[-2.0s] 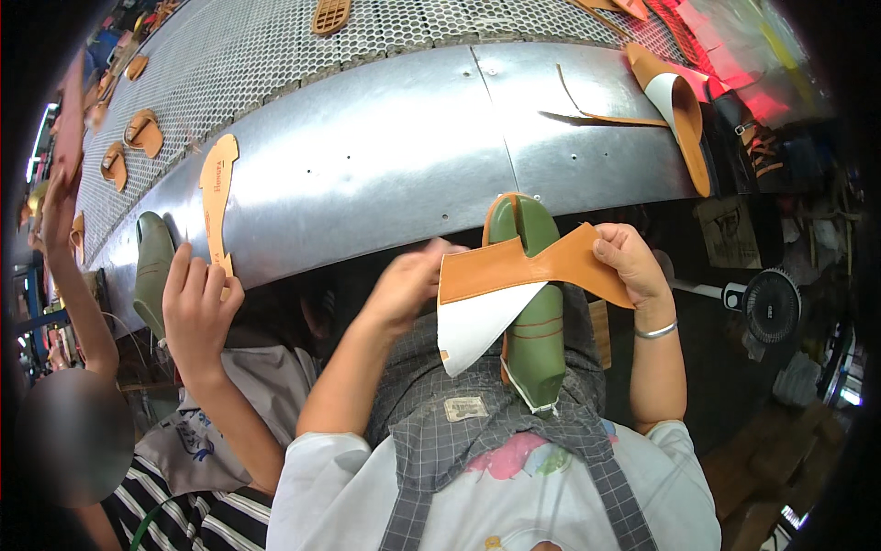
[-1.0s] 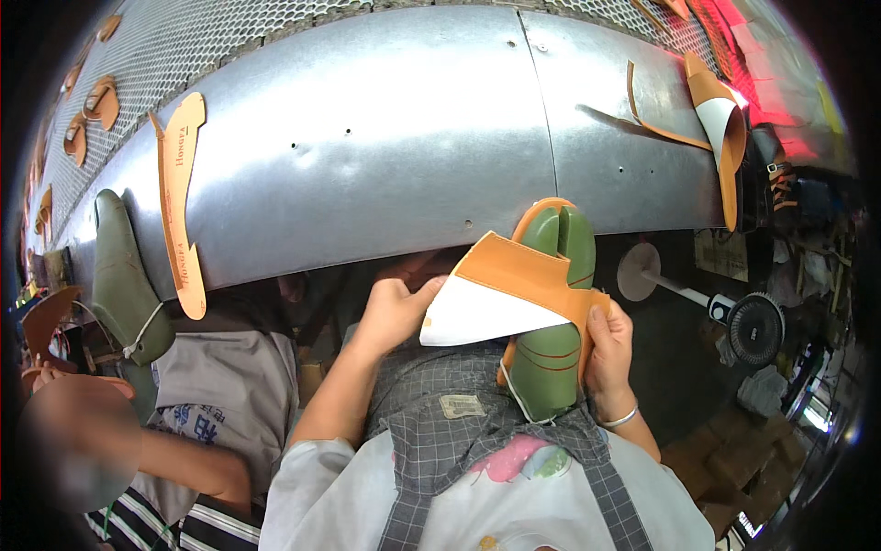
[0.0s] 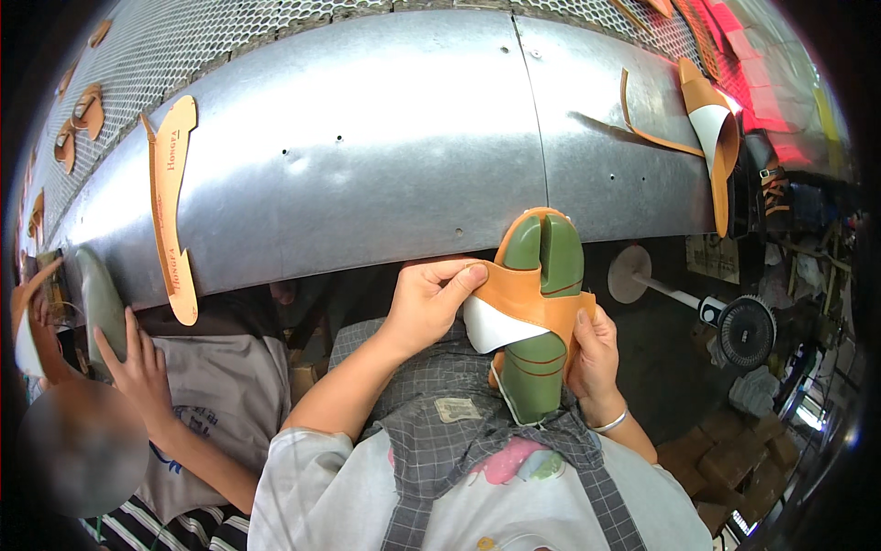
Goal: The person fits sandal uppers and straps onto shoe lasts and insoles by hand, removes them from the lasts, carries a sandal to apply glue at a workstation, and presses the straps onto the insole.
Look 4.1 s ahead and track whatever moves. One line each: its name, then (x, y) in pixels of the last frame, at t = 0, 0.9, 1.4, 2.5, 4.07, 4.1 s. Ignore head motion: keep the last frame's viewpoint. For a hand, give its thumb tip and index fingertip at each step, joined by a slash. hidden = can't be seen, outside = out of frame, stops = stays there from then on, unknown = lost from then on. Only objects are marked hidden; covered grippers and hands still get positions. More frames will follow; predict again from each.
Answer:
green shoe last: (537, 344) (607, 345) (587, 397) (609, 376) (474, 423) (474, 421)
tan and white sandal: (527, 306) (565, 353) (601, 337) (593, 366) (484, 368) (482, 367)
left hand: (482, 271)/(490, 272) (611, 409)/(615, 260) (529, 400)/(516, 416) (608, 402)/(591, 385) (444, 323)/(469, 283) (434, 319)/(461, 289)
right hand: (579, 312)/(560, 302) (523, 359)/(520, 335) (591, 348)/(567, 347) (618, 339)/(591, 340) (564, 419)/(564, 414) (564, 417)/(562, 413)

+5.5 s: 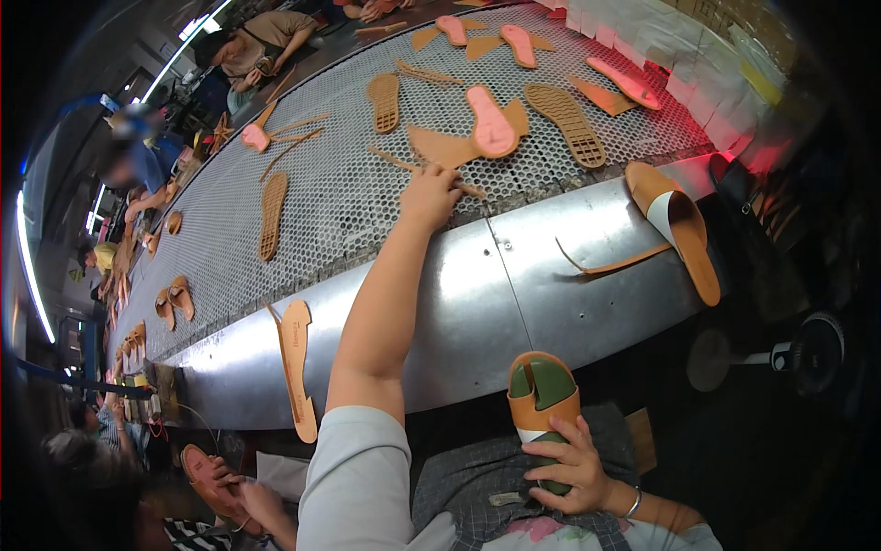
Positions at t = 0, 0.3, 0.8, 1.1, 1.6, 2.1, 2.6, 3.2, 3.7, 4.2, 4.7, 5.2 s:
green shoe last: (548, 420) (559, 422) (573, 432) (573, 432) (586, 422) (634, 482) (592, 485) (544, 485) (561, 466) (577, 445) (593, 424) (590, 420)
tan and white sandal: (542, 406) (546, 399) (564, 395) (564, 395) (580, 397) (659, 424) (660, 462) (529, 448) (522, 465) (573, 410) (588, 413) (586, 409)
thin tan buckle strap: (420, 169) (385, 165) (519, 384) (587, 429) (588, 448) (633, 470) (620, 503) (561, 472) (587, 484) (593, 447) (599, 449) (600, 440)
left hand: (455, 178)/(454, 161) (387, 187)/(384, 179) (412, 393)/(428, 382) (490, 436)/(504, 428) (560, 417)/(569, 419) (607, 468)/(615, 463) (607, 492)/(612, 400) (447, 422)/(502, 403) (484, 415)/(559, 383) (556, 417)/(536, 366) (579, 416)/(545, 369) (592, 445)/(548, 372)
right hand: (534, 492)/(533, 482) (557, 472)/(557, 449) (626, 357)/(565, 358) (668, 400)/(656, 428) (619, 403)/(599, 403) (634, 409)/(633, 437) (643, 437)/(620, 454) (595, 452)/(601, 456) (577, 506)/(557, 437) (570, 458)/(601, 380) (617, 391)/(603, 371) (614, 413)/(609, 375)

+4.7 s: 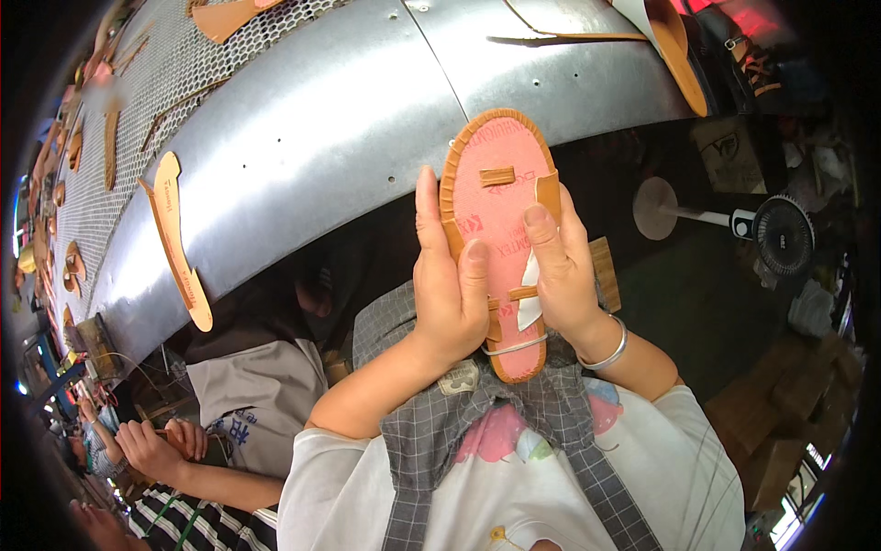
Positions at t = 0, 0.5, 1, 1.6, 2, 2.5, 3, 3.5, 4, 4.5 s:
green shoe last: (504, 255) (503, 253) (511, 281) (552, 94) (567, 61) (586, 188) (732, 222) (616, 76) (622, 250) (638, 228)
tan and white sandal: (504, 248) (503, 246) (451, 227) (119, 95) stops
tan and white sandal: (234, 14) (234, 14) (234, 14) (234, 14) outside hidden hidden hidden (593, 199) (603, 198)
thin tan buckle strap: (519, 293) (522, 282) (501, 304) hidden hidden hidden hidden hidden hidden hidden
left hand: (479, 241)/(413, 170) (510, 289)/(431, 186) (526, 343)/(490, 240) (80, 127)/(84, 140) (239, 9)/outside unknown
right hand: (535, 202)/(511, 177) (537, 241)/(525, 193) (513, 383)/(503, 276) (622, 208)/(628, 111) (627, 168)/(641, 82) (639, 326)/(643, 209) (634, 347)/(671, 210) (773, 263)/(757, 284) (701, 142)/(665, 156) (673, 178)/(657, 178)

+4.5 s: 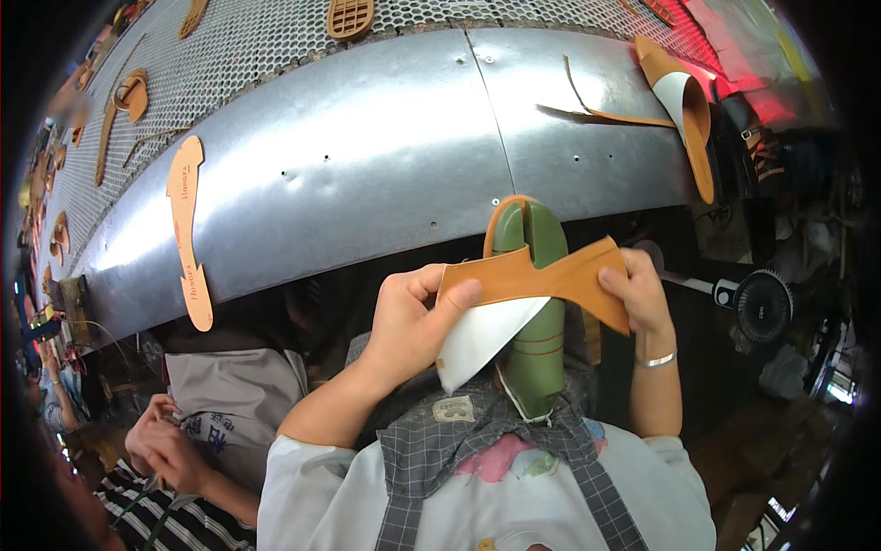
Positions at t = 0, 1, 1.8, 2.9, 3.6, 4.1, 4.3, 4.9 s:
green shoe last: (534, 324) (545, 320) (659, 331) (590, 326) (521, 313) (514, 372) (504, 381) (514, 409)
tan and white sandal: (520, 285) (532, 284) (602, 337) (584, 290) (527, 319) (513, 330) (512, 328) (511, 351)
left hand: (480, 291)/(485, 289) (487, 252)/(501, 260) (633, 356)/(642, 247) (561, 318)/(551, 238) (501, 266)/(484, 234) (469, 264)/(472, 234) (416, 256)/(442, 246) (418, 277)/(455, 270)
right hand: (598, 270)/(585, 267) (578, 289)/(557, 285) (563, 344)/(546, 323) (612, 283)/(587, 281) (567, 297)/(573, 325) (566, 345)/(568, 361) (577, 367)/(576, 373) (556, 388)/(568, 380)

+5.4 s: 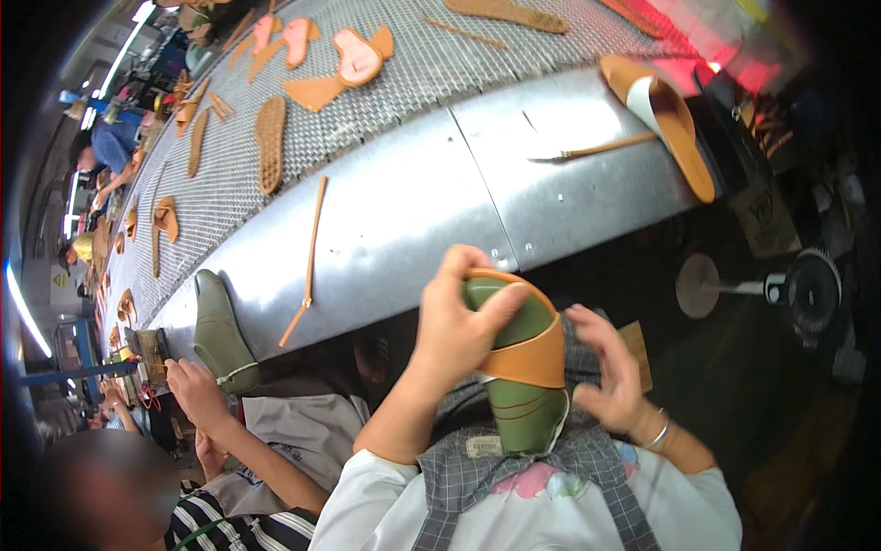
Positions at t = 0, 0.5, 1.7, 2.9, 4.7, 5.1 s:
green shoe last: (520, 372) (555, 326) (580, 334) (655, 387) (558, 420) (585, 375)
tan and white sandal: (526, 351) (550, 299) (573, 295) (674, 321) (551, 353) (577, 336)
thin tan buckle strap: (465, 32) (465, 32) (584, 345) (658, 382) (569, 401) (595, 399)
left hand: (519, 289)/(490, 277) (477, 63)/(484, 42) (481, 352)/(492, 350) (626, 368)/(627, 366) (438, 335)/(501, 312) (496, 279)/(566, 228)
right hand: (563, 398)/(567, 341) (551, 405)/(550, 382) (689, 308)/(658, 321) (646, 326)/(630, 344) (604, 366)/(614, 369) (602, 388)/(569, 336)

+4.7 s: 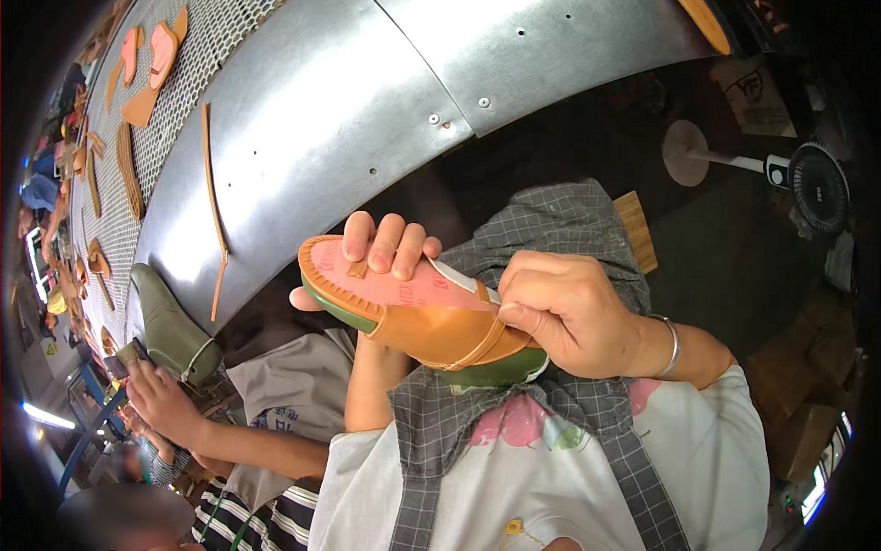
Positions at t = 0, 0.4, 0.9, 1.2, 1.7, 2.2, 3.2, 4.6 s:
green shoe last: (468, 372) (483, 321) (513, 207) (515, 204) (519, 191) (529, 198) (537, 87) outside
tan and white sandal: (420, 306) (447, 281) (511, 197) (513, 197) (519, 190) (528, 192) (274, 25) outside
thin tan buckle strap: (482, 344) (522, 336) (528, 257) (528, 248) (548, 230) (548, 233) (256, 2) outside
left hand: (288, 310)/(350, 263) (281, 253)/(403, 130) (420, 191)/(432, 134) (480, 180)/(432, 113) (506, 212)/(427, 124) (536, 251)/(444, 142) (267, 6)/outside outside
right hand: (502, 314)/(522, 313) (497, 349)/(458, 269) (576, 122)/(502, 125) (538, 127)/(500, 125) (554, 130)/(512, 123) (550, 211)/(539, 139) (637, 225)/(620, 102) (648, 73)/(636, 21)

